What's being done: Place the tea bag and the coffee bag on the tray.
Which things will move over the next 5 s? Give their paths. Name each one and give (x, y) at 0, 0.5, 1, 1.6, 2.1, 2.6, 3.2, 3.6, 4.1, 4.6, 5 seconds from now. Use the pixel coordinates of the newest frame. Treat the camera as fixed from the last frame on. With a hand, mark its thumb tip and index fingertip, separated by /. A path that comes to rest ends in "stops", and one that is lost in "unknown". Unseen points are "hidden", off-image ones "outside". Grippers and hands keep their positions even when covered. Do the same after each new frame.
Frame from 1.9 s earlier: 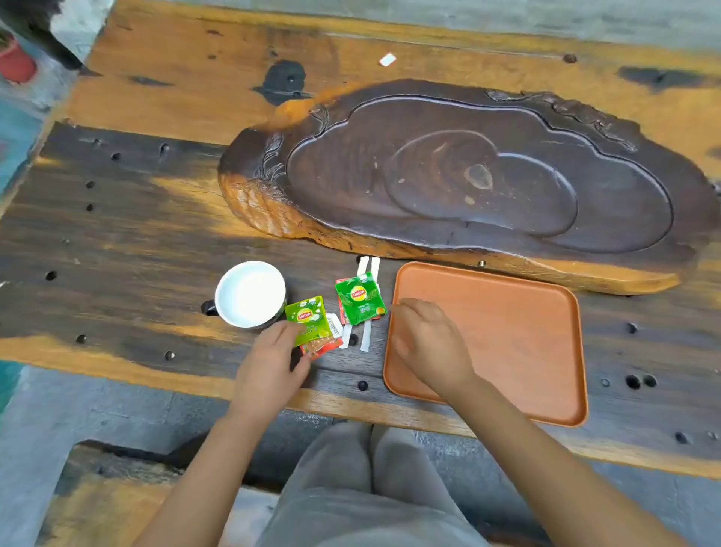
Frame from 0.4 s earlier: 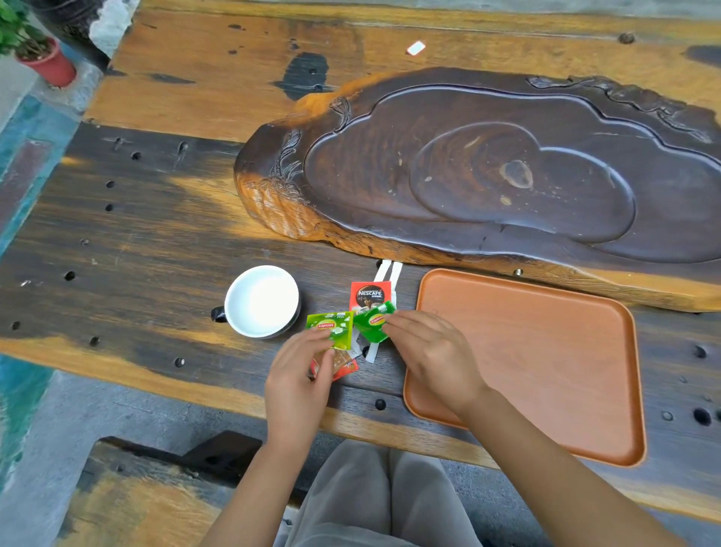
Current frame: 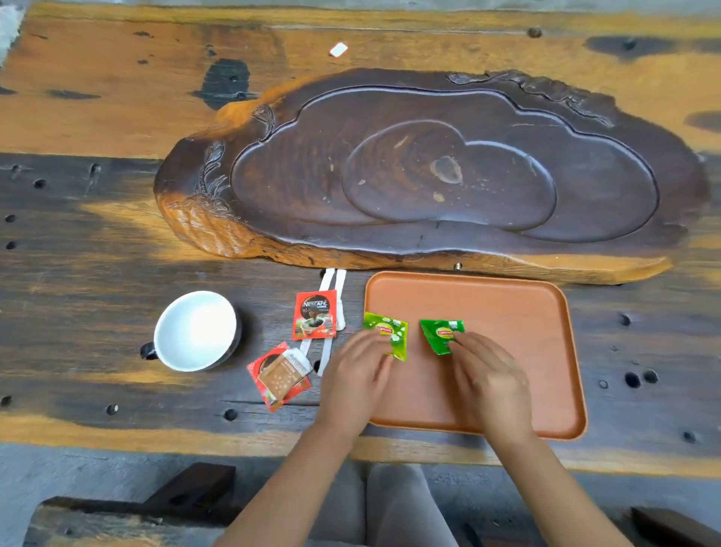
light green Lipton tea bag: (385, 335) (394, 322) (395, 301) stops
dark green Lipton tea bag: (442, 335) (446, 328) (449, 303) stops
red Nescafe coffee packet: (278, 376) (278, 376) (278, 376) (278, 376) (278, 376) (270, 389) (313, 365) (400, 373) (399, 362) stops
red Nescafe coffee packet: (315, 315) (315, 315) (315, 315) (315, 315) (315, 315) (312, 317) (397, 351) (451, 368) (452, 364) stops
left hand: (384, 356)/(390, 348) (402, 364)/(408, 340) (404, 342)/(410, 314) (386, 344)/(383, 312) (283, 408)/(273, 365) (276, 413)/(267, 372) (316, 390)/(305, 344) (397, 400)/(402, 357) (400, 388)/(407, 362) (397, 383)/(406, 357) (399, 384)/(404, 353)
right hand: (465, 357)/(454, 345) (440, 362)/(440, 337) (443, 336)/(443, 312) (430, 325)/(432, 297) (332, 348)/(324, 314) (325, 342)/(321, 314) (400, 386)/(402, 353) (457, 402)/(455, 372) (449, 390)/(450, 358) (451, 387)/(452, 354) (451, 376)/(453, 348)

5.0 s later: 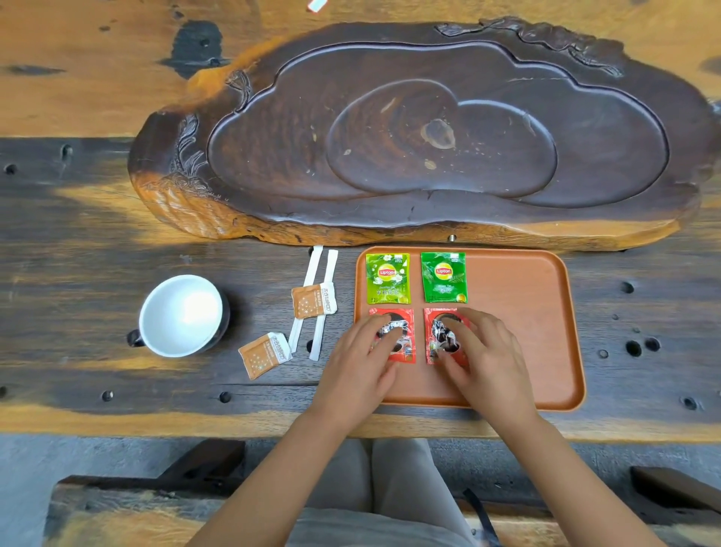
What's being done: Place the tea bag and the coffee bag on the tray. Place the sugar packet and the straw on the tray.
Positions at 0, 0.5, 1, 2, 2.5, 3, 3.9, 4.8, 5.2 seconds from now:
brown sugar packet: (264, 354) (264, 354) (263, 355) (394, 379) stops
brown sugar packet: (313, 300) (313, 300) (310, 305) (453, 383) (454, 383) (454, 380) (453, 373) stops
white paper-wrapped straw: (305, 299) (305, 299) (305, 299) (305, 299) (305, 299) (305, 299) (301, 298) (482, 333) (521, 338)
white paper-wrapped straw: (323, 305) (323, 305) (323, 305) (323, 305) (323, 305) (323, 305) (326, 305) (522, 332) (531, 331)
left hand: (392, 361)/(397, 330) (265, 388)/(259, 354) (263, 377)/(261, 365) (400, 428)/(403, 395) (399, 435)/(406, 396) (328, 358)/(329, 332) (293, 313)/(294, 313) (475, 343)/(482, 344) (513, 347)/(512, 344)
right hand: (445, 351)/(447, 323) (337, 331)/(326, 306) (331, 316)/(324, 312) (455, 414)/(446, 387) (452, 425)/(441, 395) (407, 374)/(397, 346) (352, 364)/(338, 347) (530, 343)/(517, 335) (556, 351)/(548, 341)

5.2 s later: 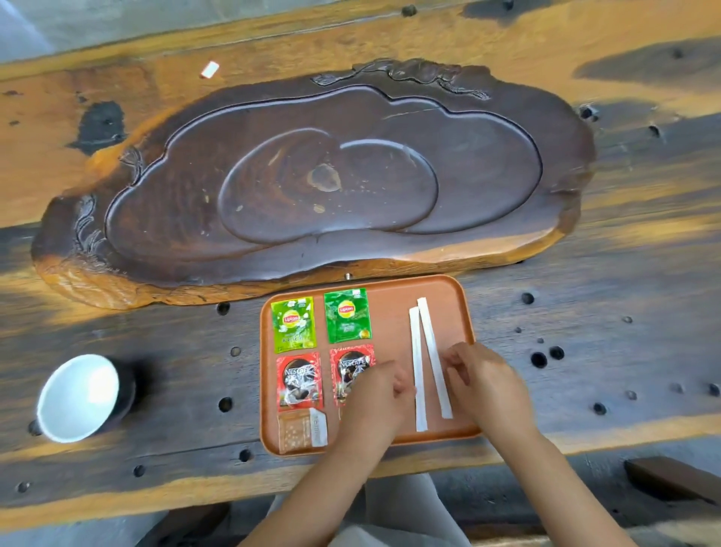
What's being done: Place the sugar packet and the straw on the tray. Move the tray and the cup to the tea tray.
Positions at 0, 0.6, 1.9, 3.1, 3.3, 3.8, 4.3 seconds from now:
white paper-wrapped straw: (418, 369) (417, 367) (343, 171) stops
white paper-wrapped straw: (435, 358) (435, 357) (375, 164) stops
orange-brown plastic tray: (368, 364) (368, 364) (370, 365) (331, 327) (324, 275) (309, 171) (306, 172)
left hand: (408, 379)/(411, 375) (428, 409)/(425, 337) (261, 394)/(258, 371) (193, 366)/(204, 346) (193, 310)/(203, 293) (203, 204)/(210, 193) (207, 206)/(218, 192)
right hand: (460, 375)/(450, 366) (441, 392)/(433, 342) (462, 371)/(474, 330) (471, 326)/(458, 296) (460, 272)/(443, 245) (421, 164)/(405, 153) (414, 163)/(400, 151)

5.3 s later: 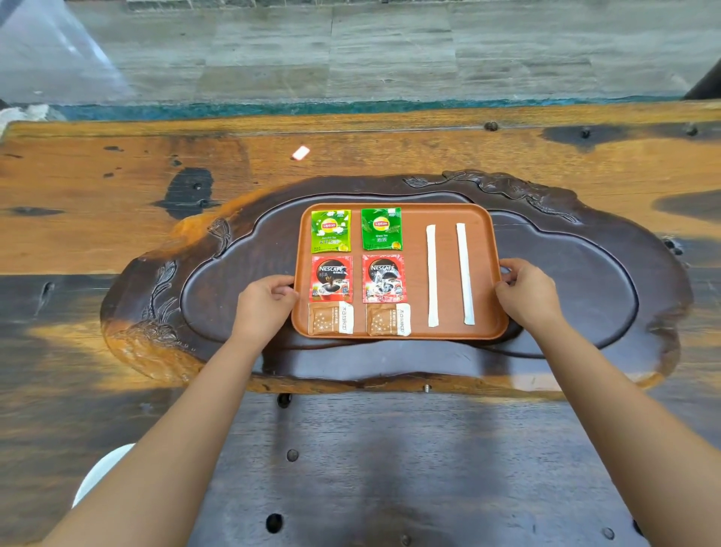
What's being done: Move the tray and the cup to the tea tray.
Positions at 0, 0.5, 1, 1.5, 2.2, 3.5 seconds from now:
black cup with white interior: (110, 483) (110, 483) (110, 483) (144, 483) (208, 300) (254, 261)
left hand: (292, 292)/(297, 281) (282, 427)/(288, 413) (92, 510)/(69, 477) (97, 531)/(105, 540) (155, 318)/(155, 324) (198, 264)/(210, 260)
right hand: (508, 279)/(500, 261) (382, 418)/(378, 393) (328, 461)/(326, 421) (323, 469)/(323, 424) (332, 485)/(312, 431) (330, 481)/(312, 429)

